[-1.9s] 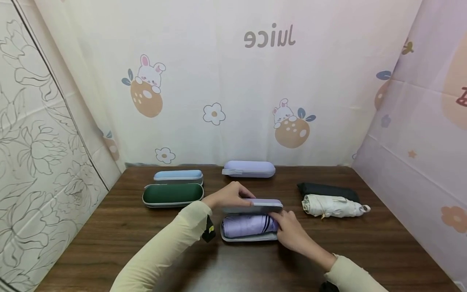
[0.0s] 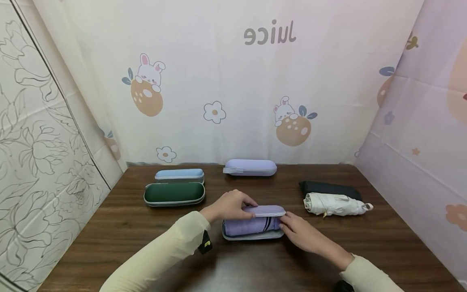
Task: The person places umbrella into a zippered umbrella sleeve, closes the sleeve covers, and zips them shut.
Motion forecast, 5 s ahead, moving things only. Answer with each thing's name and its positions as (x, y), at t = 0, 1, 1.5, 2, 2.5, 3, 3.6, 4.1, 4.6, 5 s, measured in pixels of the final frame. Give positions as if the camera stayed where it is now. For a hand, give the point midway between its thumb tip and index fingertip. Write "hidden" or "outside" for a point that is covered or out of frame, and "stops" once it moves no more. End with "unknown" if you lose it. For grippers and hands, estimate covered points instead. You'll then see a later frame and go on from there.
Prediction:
purple zippered umbrella case: (253, 222) (253, 223) (252, 225) (252, 226) (252, 226) (251, 226) (251, 227) (251, 231) stops
left hand: (264, 213) (250, 226) (246, 214) (248, 213) (247, 214) (243, 212) (224, 220) (227, 226) (229, 220) (233, 214)
right hand: (285, 226) (271, 225) (270, 229) (267, 230) (259, 229) (258, 230) (257, 229) (254, 230) (259, 226) (255, 233)

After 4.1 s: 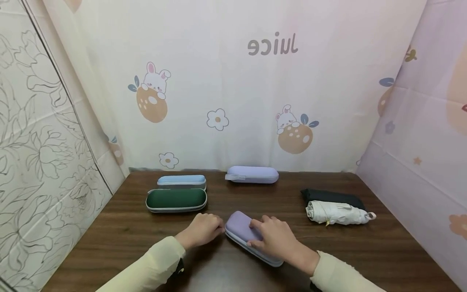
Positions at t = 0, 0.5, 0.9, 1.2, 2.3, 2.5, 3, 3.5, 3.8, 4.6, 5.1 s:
purple zippered umbrella case: (253, 238) (255, 239) (254, 241) (254, 241) (245, 242) (249, 234) (254, 232) (255, 232) stops
left hand: (229, 232) (231, 227) (235, 220) (237, 218) (239, 232) (230, 232) (229, 230) (229, 238) (233, 246) (237, 229) (241, 229)
right hand: (257, 237) (261, 233) (257, 240) (257, 239) (256, 239) (259, 234) (264, 231) (265, 230) (264, 230) (288, 232) (290, 233)

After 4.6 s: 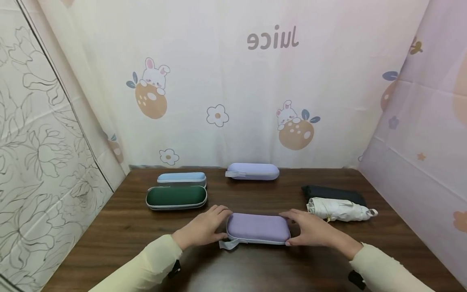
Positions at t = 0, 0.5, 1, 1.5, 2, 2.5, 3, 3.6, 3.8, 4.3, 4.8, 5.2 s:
purple zippered umbrella case: (258, 229) (258, 228) (257, 225) (256, 202) (256, 182) (255, 182) (255, 186) stops
left hand: (237, 227) (241, 226) (240, 223) (240, 200) (240, 184) (242, 182) (240, 186) (231, 183) (212, 185) (180, 194) (184, 198) (185, 197)
right hand: (288, 229) (290, 230) (289, 227) (287, 203) (285, 183) (284, 183) (282, 187) (291, 188) (302, 187) (336, 202) (344, 212) (343, 212)

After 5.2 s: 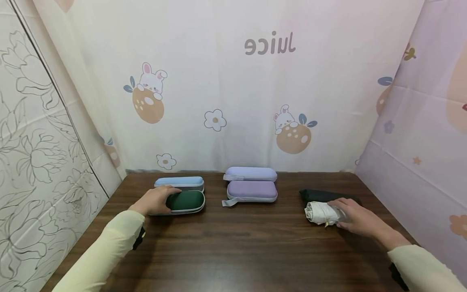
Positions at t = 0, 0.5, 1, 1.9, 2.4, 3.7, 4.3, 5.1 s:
dark green zippered umbrella case: (175, 202) (176, 202) (190, 206) (238, 221) (244, 228) (243, 227) (244, 226) (248, 226)
white folded umbrella: (336, 213) (336, 213) (336, 213) (336, 213) (336, 213) (333, 215) (314, 224) (271, 230)
left hand: (182, 202) (184, 200) (201, 201) (248, 209) (254, 217) (254, 215) (254, 215) (259, 214)
right hand: (341, 216) (341, 216) (341, 216) (342, 216) (338, 214) (335, 217) (318, 225) (273, 231)

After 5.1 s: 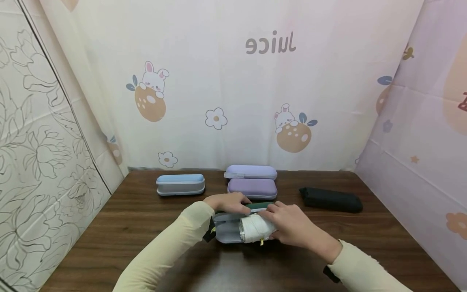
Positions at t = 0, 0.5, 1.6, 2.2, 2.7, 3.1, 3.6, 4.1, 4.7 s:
dark green zippered umbrella case: (247, 222) (252, 222) (253, 222) (255, 226) (255, 227) (256, 227) (256, 228) (255, 230) (253, 231)
white folded umbrella: (270, 226) (259, 228) (254, 229) (254, 233) (254, 233) hidden hidden hidden hidden
left hand: (259, 211) (262, 211) (264, 213) (266, 213) (266, 224) (263, 231) (263, 232) (247, 231) (232, 221)
right hand: (272, 227) (260, 228) (262, 229) (287, 220) (281, 222) (285, 225) (284, 231) (277, 231) (270, 232)

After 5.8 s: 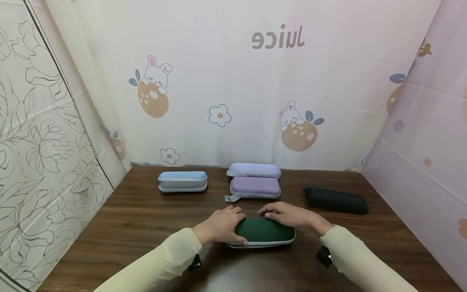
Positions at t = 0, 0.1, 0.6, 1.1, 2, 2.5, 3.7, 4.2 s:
dark green zippered umbrella case: (260, 232) (260, 232) (261, 232) (261, 232) (260, 229) (260, 230) (262, 245) (261, 245)
left hand: (255, 232) (255, 233) (254, 234) (255, 233) (252, 231) (256, 230) (269, 249) (267, 249)
right hand: (268, 217) (269, 216) (266, 220) (276, 219) (298, 219) (299, 221) (289, 209) (293, 214)

